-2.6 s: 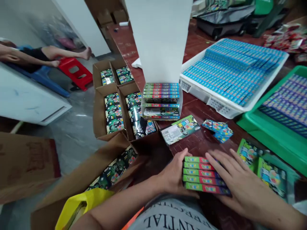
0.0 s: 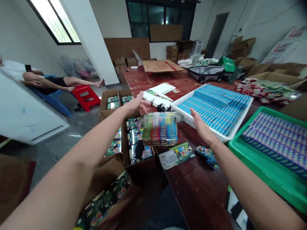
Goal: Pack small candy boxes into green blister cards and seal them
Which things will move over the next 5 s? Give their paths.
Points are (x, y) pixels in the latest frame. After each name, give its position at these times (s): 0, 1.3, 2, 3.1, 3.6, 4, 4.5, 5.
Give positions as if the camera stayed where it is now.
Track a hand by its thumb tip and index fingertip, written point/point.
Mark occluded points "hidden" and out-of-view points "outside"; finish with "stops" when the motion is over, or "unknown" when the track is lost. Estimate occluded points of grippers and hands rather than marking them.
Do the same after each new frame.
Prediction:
green printed display box with white inside: hidden (162, 126) (161, 120) (163, 129) stops
right hand: (191, 116)/(187, 108) (171, 131)/(178, 117) (178, 144)/(177, 128) (174, 110)/(172, 106) (166, 106)/(167, 110) (168, 104)/(167, 107) (170, 115)/(171, 118) (173, 115)/(174, 117)

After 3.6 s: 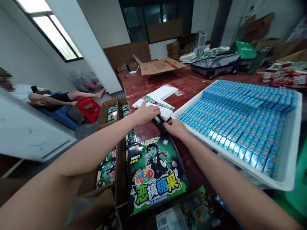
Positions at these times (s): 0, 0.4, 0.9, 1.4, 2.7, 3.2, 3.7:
green printed display box with white inside: (155, 172) (155, 172) (155, 172) (155, 172) (155, 173) (155, 169) (163, 166)
left hand: (152, 116)/(159, 115) (154, 119)/(160, 114) (150, 127)/(158, 121) (155, 127)/(165, 120) (158, 208)/(167, 179) (168, 198)/(170, 177) unknown
right hand: (163, 123)/(166, 128) (165, 124)/(165, 127) (171, 135)/(172, 139) (176, 134)/(177, 136) (173, 207)/(177, 195) (175, 196)/(181, 191) (173, 198)/(193, 179)

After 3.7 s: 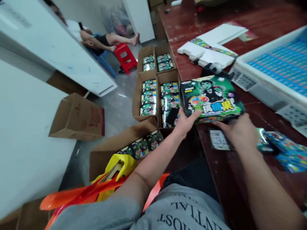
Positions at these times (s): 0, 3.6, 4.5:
right hand: (213, 122)/(236, 116) outside (188, 161)/(175, 149)

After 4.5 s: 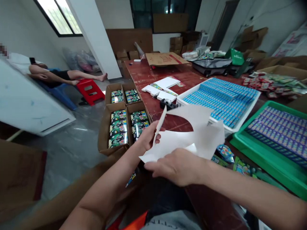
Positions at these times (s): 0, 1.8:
green printed display box with white inside: (185, 137) (178, 147)
left hand: (159, 121)/(161, 120) (165, 131)/(161, 132)
right hand: (159, 171)/(148, 165) (208, 130)/(211, 114)

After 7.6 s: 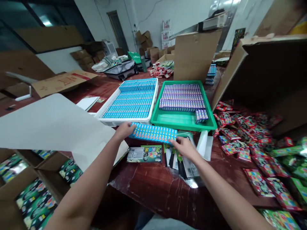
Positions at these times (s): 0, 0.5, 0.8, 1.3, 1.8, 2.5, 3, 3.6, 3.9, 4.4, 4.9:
left hand: (138, 124)/(135, 124) (139, 126)/(137, 126) (142, 121)/(137, 116) (171, 102)/(166, 98) (171, 103)/(164, 101) (160, 110)/(164, 101) (161, 112)/(165, 103) (163, 116)/(167, 103) (164, 116)/(167, 104) (163, 117)/(167, 104) (162, 113)/(166, 103)
right hand: (171, 139)/(172, 143) (175, 135)/(177, 136) (186, 128)/(188, 125) (191, 103)/(195, 99) (195, 106)/(195, 100) (202, 113)/(196, 106) (201, 114)/(194, 104) (202, 115)/(195, 104) (201, 115)/(194, 106) (202, 116)/(196, 106) (201, 115)/(197, 105)

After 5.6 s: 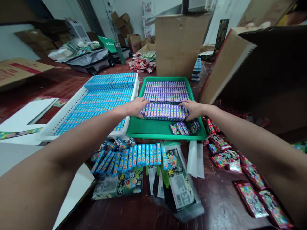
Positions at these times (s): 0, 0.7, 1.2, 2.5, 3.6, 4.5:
row of purple candy boxes: (165, 111) (219, 147) (216, 173) (220, 178) stops
stack of empty green blister cards: (173, 181) (173, 181) (173, 181) outside outside outside
single blue candy box: hidden hidden hidden (167, 163) (167, 163) (184, 170)
single purple candy box: hidden hidden hidden (275, 209) (275, 209) (276, 198)
left hand: (143, 117)/(149, 103) (174, 148)/(186, 123) (179, 168)/(199, 146) outside/(171, 219) (175, 219)/(171, 200) (187, 183)/(191, 155)
right hand: (187, 121)/(179, 105) (263, 173)/(247, 139) (249, 199)/(237, 167) outside/(177, 223) (188, 225)/(183, 220) (269, 209)/(267, 171)

